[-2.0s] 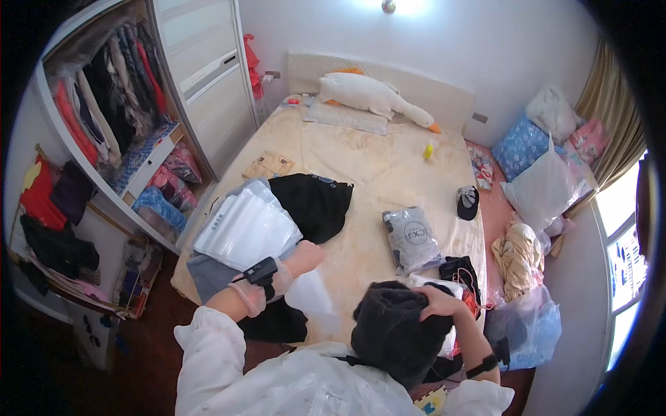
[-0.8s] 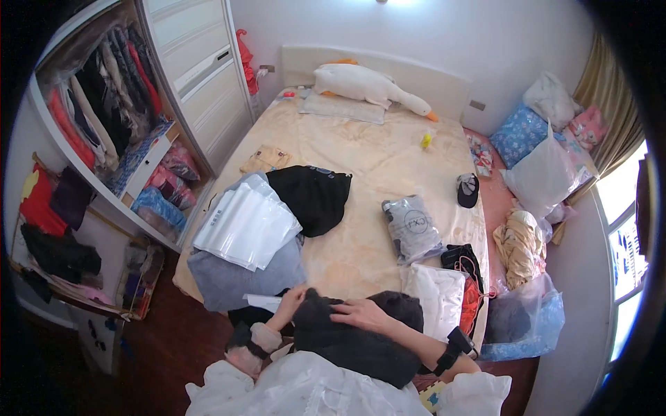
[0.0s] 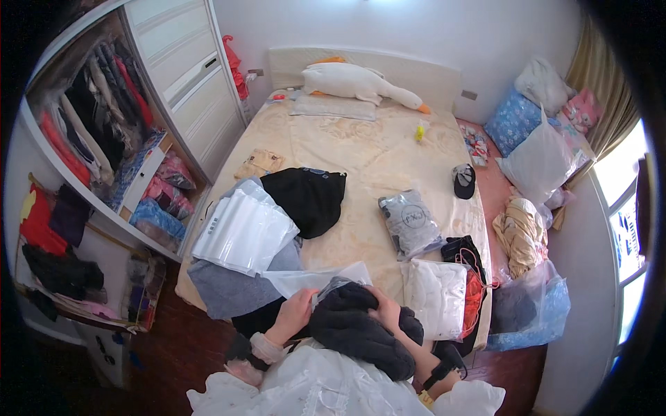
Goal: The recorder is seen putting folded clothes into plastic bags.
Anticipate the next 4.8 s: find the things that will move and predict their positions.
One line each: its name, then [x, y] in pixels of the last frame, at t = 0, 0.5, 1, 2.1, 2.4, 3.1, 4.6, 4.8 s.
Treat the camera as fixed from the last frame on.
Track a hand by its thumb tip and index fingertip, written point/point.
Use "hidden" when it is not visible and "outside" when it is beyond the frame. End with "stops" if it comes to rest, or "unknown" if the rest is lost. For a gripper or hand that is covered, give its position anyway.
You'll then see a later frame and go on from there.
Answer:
dark gray fleece garment: [361, 327] [363, 336] [362, 340] [364, 337] [365, 340] [363, 335] stops
translucent plastic zip bag: [317, 280] [326, 282] [325, 285] [334, 273] [331, 276] [337, 266] [323, 270] [322, 276]
left hand: [312, 305]/[317, 292] [313, 261]/[309, 267] [317, 254]/[312, 258] [323, 256]/[321, 257] [326, 261]/[332, 267] [314, 254]/[326, 263] [182, 286]/[190, 292] [136, 338]/[125, 336]
right hand: [365, 312]/[363, 288] [353, 325]/[343, 319] [349, 323]/[332, 300] [350, 319]/[332, 305] [347, 318]/[330, 307] [353, 312]/[341, 295] [353, 322]/[353, 281] [350, 320]/[348, 282]

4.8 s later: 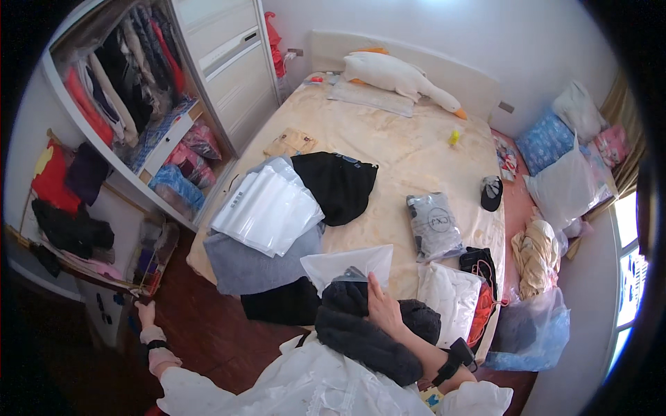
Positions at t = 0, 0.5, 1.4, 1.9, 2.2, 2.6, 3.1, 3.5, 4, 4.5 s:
dark gray fleece garment: [373, 331] [372, 329] [378, 329] [381, 326] [378, 325] [378, 322] [382, 320] stops
translucent plastic zip bag: [349, 267] [345, 268] [367, 271] [366, 268] [360, 266] [371, 261] [369, 261] [364, 264] [351, 259] [325, 276]
left hand: [148, 300]/[137, 297] [258, 289]/[258, 290] [296, 267]/[291, 268] [177, 311]/[157, 299] [247, 294]/[243, 288] [354, 281]/[353, 271] [356, 288]/[350, 276] [358, 285]/[360, 280] [349, 294]/[354, 291] [350, 304]/[347, 298]
right hand: [367, 316]/[373, 278] [367, 316]/[372, 278] [373, 318]/[383, 280] [380, 316]/[385, 277] [373, 314]/[376, 276] [381, 313]/[392, 274] [393, 309]/[405, 275] [410, 311]/[408, 281] [396, 307]/[406, 285] [399, 331]/[398, 313]

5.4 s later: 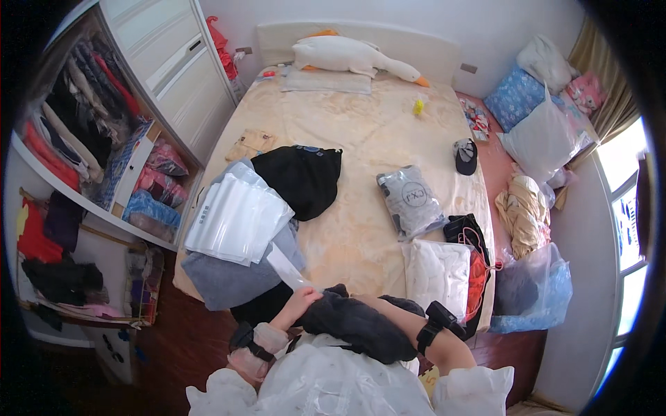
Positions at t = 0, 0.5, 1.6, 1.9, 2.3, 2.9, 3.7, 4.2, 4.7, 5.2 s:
dark gray fleece garment: [360, 324] [362, 324] [367, 308] [373, 297] [373, 316] [371, 319] [369, 291] [357, 298] [361, 300] [375, 326]
translucent plastic zip bag: [288, 270] [282, 274] [326, 260] [331, 248] [318, 241] [347, 239] [369, 236] [369, 259] [334, 256] [353, 282]
left hand: [321, 296]/[319, 299] [316, 316]/[306, 303] [305, 296]/[305, 285] [335, 285]/[327, 281] [351, 280]/[347, 275] [354, 274]/[352, 269] [338, 274]/[340, 270] [347, 294]/[344, 294] [341, 282]/[337, 278] [349, 311]/[346, 305]
right hand: [345, 312]/[342, 301] [336, 319]/[327, 286] [365, 294]/[362, 280] [385, 277]/[383, 273] [357, 296]/[363, 283] [358, 290]/[360, 272] [369, 275]/[374, 263] [361, 287]/[366, 278] [364, 287]/[368, 272] [366, 315]/[372, 292]

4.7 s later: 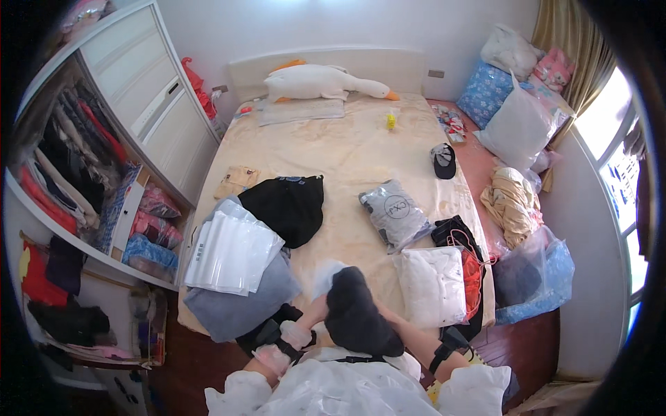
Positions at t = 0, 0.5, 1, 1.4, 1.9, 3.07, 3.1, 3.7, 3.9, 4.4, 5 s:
dark gray fleece garment: [358, 314] [375, 336] [376, 341] [378, 335] [376, 330] [369, 317] [368, 317] [356, 301] [357, 297] [350, 273] [341, 256]
translucent plastic zip bag: [327, 277] [346, 297] [349, 292] [338, 300] [327, 294] [322, 291] [324, 289] [300, 281] [297, 292] [295, 243] [295, 253]
left hand: [336, 300]/[332, 297] [346, 325]/[343, 320] [357, 305]/[352, 303] [336, 314]/[333, 311] [339, 312]/[336, 309] [370, 309]/[367, 306] [367, 311]/[365, 308] [362, 285]/[357, 284] [344, 277]/[341, 276] [354, 272]/[354, 264] [311, 281]/[297, 279]
right hand: [358, 301]/[361, 287] [364, 327]/[367, 306] [364, 319]/[368, 313] [382, 303]/[381, 303] [391, 322]/[391, 328] [380, 328]/[377, 312] [382, 328]/[380, 311] [387, 308]/[377, 312] [379, 304]/[365, 307] [373, 296]/[363, 298] [362, 266]/[351, 266]

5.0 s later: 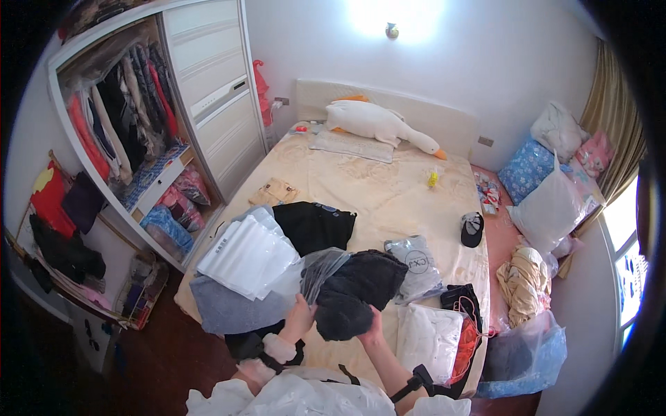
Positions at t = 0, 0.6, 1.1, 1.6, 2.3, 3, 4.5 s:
dark gray fleece garment: [352, 291] [364, 342] [359, 331] [344, 336] [343, 324] [353, 345] [317, 364]
translucent plastic zip bag: [310, 276] [345, 312] [361, 297] [349, 305] [350, 299] [348, 317] [290, 336]
left hand: [317, 305]/[304, 300] [336, 334]/[334, 335] [344, 328]/[339, 324] [326, 328]/[324, 326] [322, 344]/[323, 337] [339, 351]/[347, 346] [293, 353]/[300, 353]
right hand: [369, 305]/[359, 303] [365, 372]/[366, 359] [364, 341]/[374, 343] [360, 346]/[351, 351] [365, 321]/[363, 323] [370, 356]/[376, 332] [338, 364]/[334, 361]

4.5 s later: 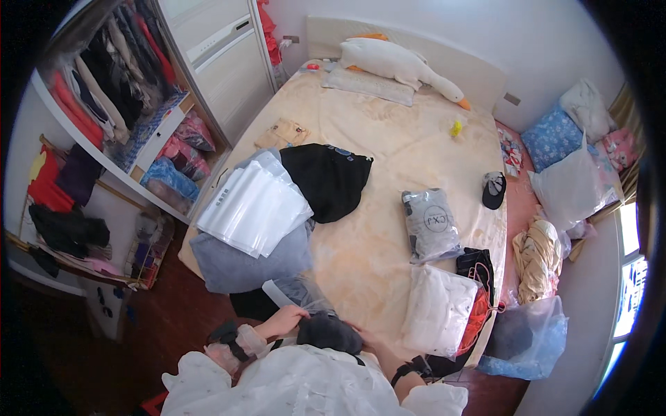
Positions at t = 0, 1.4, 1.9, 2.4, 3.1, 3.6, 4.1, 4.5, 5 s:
dark gray fleece garment: [325, 328] [344, 308] [336, 307] [333, 321] [347, 316] [357, 321] [354, 319] [360, 321] [345, 322]
translucent plastic zip bag: [298, 296] [344, 321] [341, 319] [339, 325] [347, 321] [360, 323] [358, 321] [360, 321] [350, 316]
left hand: [300, 318]/[307, 318] [342, 314]/[345, 301] [334, 314]/[346, 302] [349, 322]/[359, 310] [322, 312]/[324, 307] [336, 313]/[336, 308] [333, 312]/[332, 305] [331, 312]/[330, 306] [325, 312]/[328, 309]
right hand: [347, 327]/[343, 323] [356, 306]/[353, 304] [350, 310]/[354, 308] [357, 324]/[361, 321] [386, 323]/[390, 321] [383, 335]/[384, 305] [350, 325]/[348, 307] [338, 320]/[338, 316] [351, 329]/[345, 311]

